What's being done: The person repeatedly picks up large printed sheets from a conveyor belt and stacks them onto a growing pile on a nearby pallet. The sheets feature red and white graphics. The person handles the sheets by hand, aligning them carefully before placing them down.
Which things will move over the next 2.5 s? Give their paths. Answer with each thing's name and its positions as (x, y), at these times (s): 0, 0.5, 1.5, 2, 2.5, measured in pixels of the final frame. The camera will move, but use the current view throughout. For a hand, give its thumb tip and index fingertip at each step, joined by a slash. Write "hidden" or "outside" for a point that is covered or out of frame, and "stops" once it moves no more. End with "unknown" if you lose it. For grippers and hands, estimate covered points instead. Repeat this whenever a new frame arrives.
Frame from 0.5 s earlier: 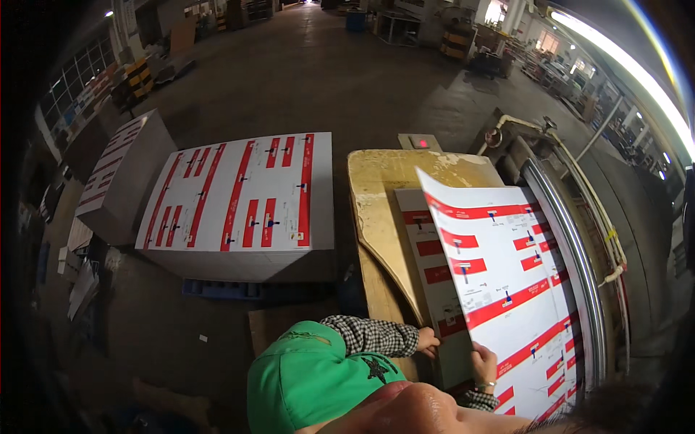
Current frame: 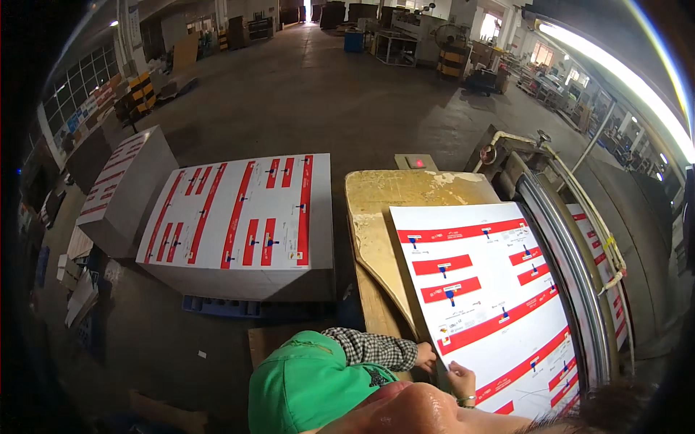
red and white printed sheet: (502, 309) (504, 312) (540, 318) (559, 307) (559, 307)
left hand: (437, 359)/(441, 359) (436, 364)/(443, 361) (431, 362)/(438, 360) (436, 356)/(439, 357) (369, 339)/(372, 338)
right hand: (449, 373)/(452, 366) (434, 378)/(453, 361) (463, 353)/(472, 349) (441, 356)/(444, 352) (442, 351)/(445, 347)

